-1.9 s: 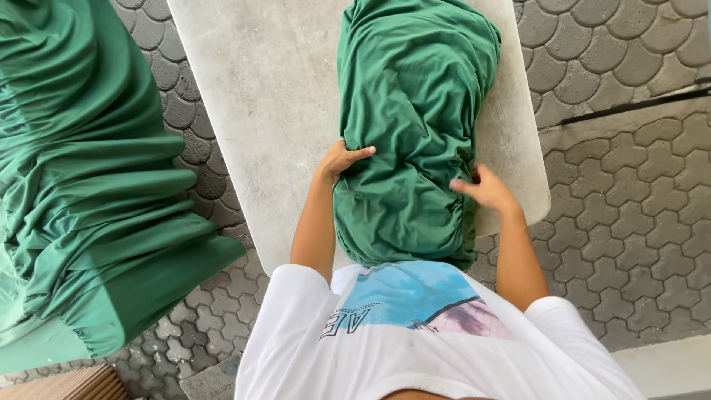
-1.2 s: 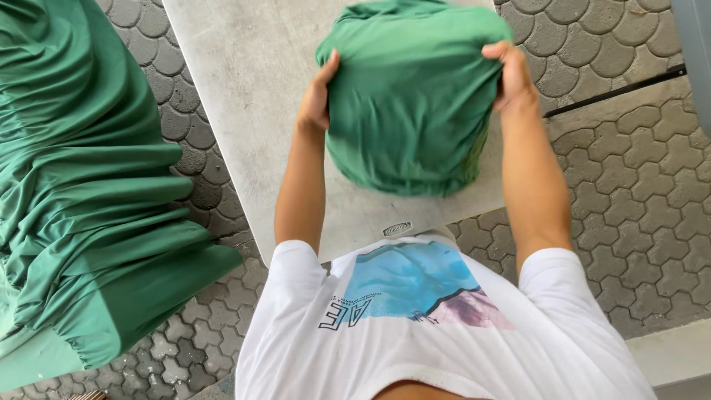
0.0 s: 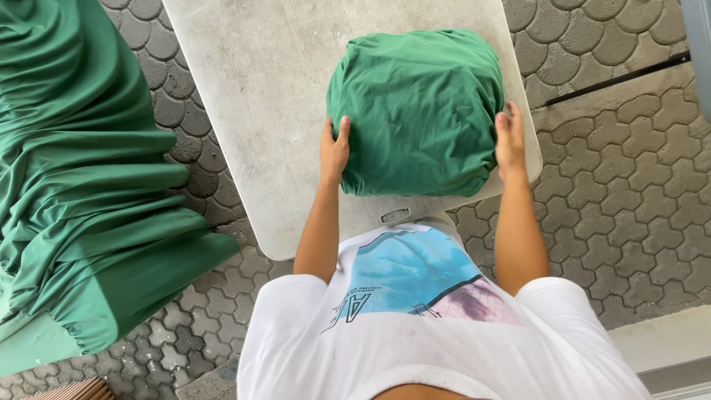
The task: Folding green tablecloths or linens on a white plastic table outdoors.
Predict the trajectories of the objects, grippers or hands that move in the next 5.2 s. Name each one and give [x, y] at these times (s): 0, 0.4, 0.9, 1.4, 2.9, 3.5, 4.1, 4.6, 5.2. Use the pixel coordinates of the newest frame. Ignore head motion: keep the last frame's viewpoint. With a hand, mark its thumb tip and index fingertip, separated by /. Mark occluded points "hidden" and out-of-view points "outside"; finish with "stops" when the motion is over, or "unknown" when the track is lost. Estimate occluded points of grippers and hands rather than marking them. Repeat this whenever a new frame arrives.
green tablecloth: [416, 113] [418, 113] [414, 125] [416, 124] [406, 123] [407, 124] [404, 127] [411, 159] [585, 197]
left hand: [346, 118]/[331, 118] [372, 65]/[347, 36] [379, 61]/[362, 83] [389, 43]/[378, 36] [354, 98]/[334, 96] [349, 132]/[332, 119] [355, 110]/[341, 116] [362, 136]/[368, 145] [572, 159]/[550, 156]
right hand: [498, 112]/[507, 101] [478, 45]/[487, 25] [465, 45]/[471, 68] [441, 45]/[440, 29] [478, 102]/[485, 103] [496, 91]/[494, 92] [472, 123]/[492, 119] [467, 175]/[462, 167] [653, 247]/[609, 227]

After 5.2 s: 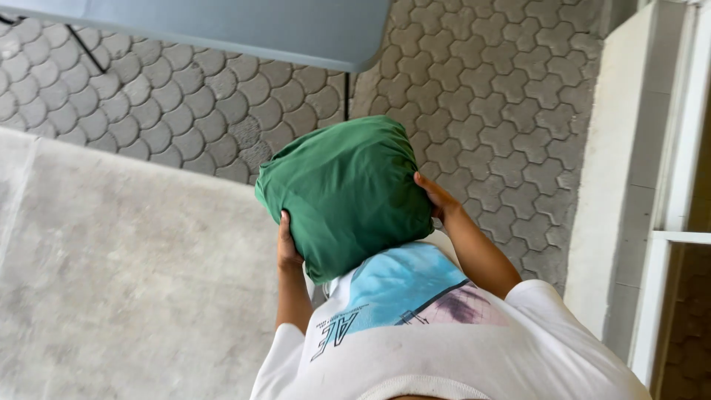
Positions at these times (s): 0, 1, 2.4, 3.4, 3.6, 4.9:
green tablecloth: [344, 196] outside outside outside outside outside
left hand: [286, 206]/[298, 204] outside outside outside outside outside
right hand: [415, 167]/[400, 176] outside outside outside outside outside

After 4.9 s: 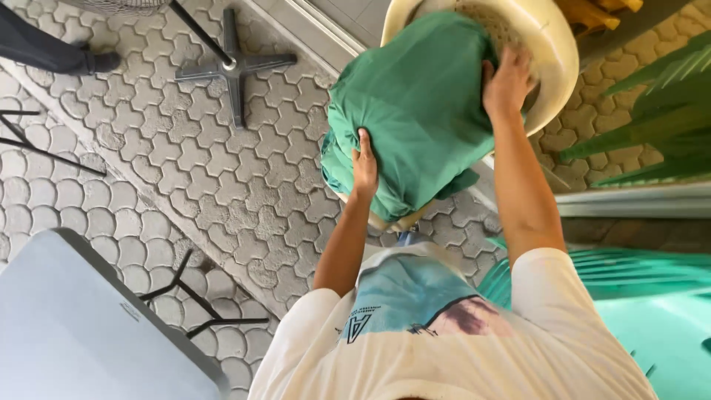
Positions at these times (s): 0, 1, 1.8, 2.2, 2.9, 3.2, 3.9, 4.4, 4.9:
green tablecloth: [416, 109] [431, 215] hidden hidden hidden hidden hidden hidden hidden
left hand: [362, 134]/[364, 138] outside outside outside outside outside outside outside outside
right hand: [489, 61]/[504, 48] outside outside outside outside outside outside outside outside

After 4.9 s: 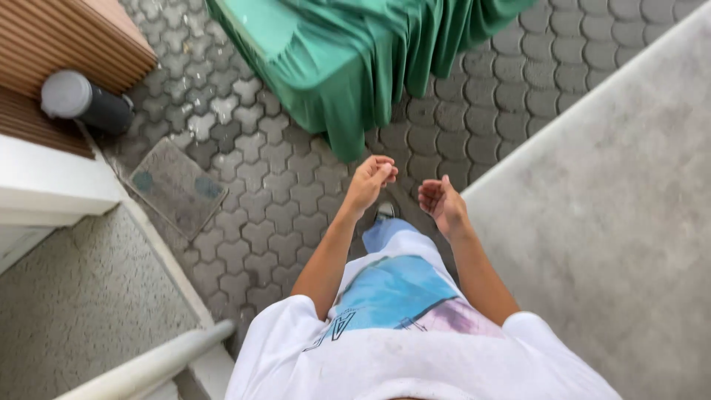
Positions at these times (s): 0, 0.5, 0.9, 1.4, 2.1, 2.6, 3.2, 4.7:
green skirted tablecloth: [339, 50] [339, 50] [339, 50] outside outside outside outside outside
left hand: [389, 166]/[392, 162] [403, 51]/[401, 44] outside outside outside outside outside outside
right hand: [450, 176]/[427, 184] [462, 47]/[441, 55] outside/[526, 3] outside outside outside outside outside

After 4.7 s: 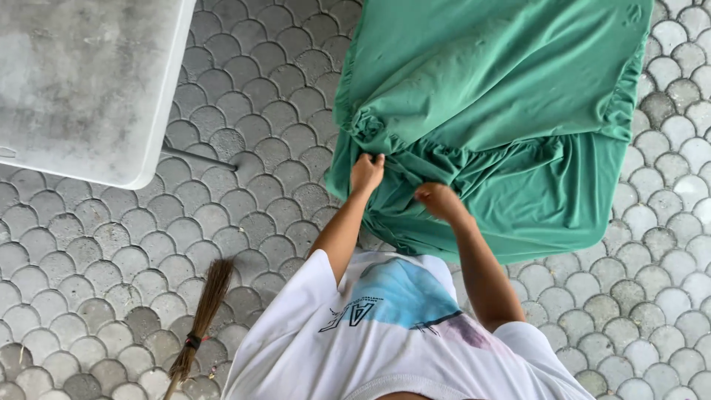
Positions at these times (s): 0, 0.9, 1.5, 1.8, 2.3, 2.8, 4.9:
green skirted tablecloth: [494, 100] [500, 117] [456, 171] [468, 171] [484, 144] [487, 133] [550, 100]
left hand: [383, 156]/[372, 159] [342, 153]/[350, 152] [310, 235]/[300, 234] [352, 190]/[329, 202] [391, 243]/[384, 249] [357, 194]/[350, 198] [279, 107]/[297, 96]
right hand: [420, 200]/[416, 194] [589, 205]/[576, 220] [507, 256]/[518, 256] [508, 234]/[506, 252] [621, 263]/[611, 258] [551, 229]/[544, 234] outside

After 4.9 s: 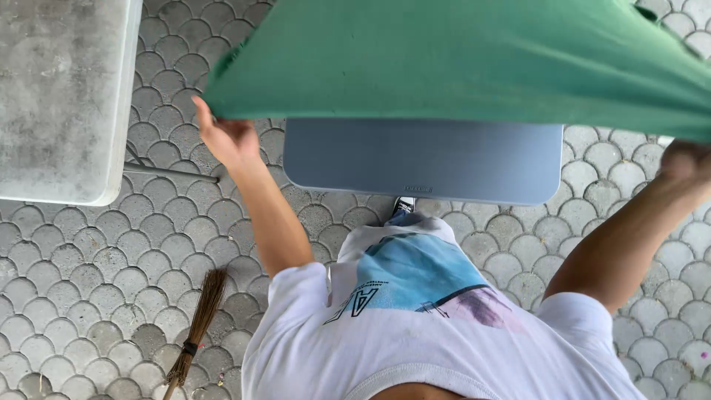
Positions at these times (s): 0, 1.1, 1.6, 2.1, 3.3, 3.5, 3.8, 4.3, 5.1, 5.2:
green skirted tablecloth: [450, 61] [419, 117] [426, 110] [441, 94] [461, 35] [457, 10] outside outside outside outside
left hand: [194, 104]/[214, 92] [265, 195]/[266, 200] [364, 165]/[345, 149] [535, 166]/[530, 145] [536, 129]/[533, 139] [525, 157]/[533, 167] [539, 172]/[539, 173] [537, 171]/[543, 173] [537, 161]/[509, 157] [529, 170]/[513, 156]
right hand: outside [525, 229]/[541, 233] [508, 203]/[521, 195] [539, 211]/[539, 199] outside outside outside outside outside outside

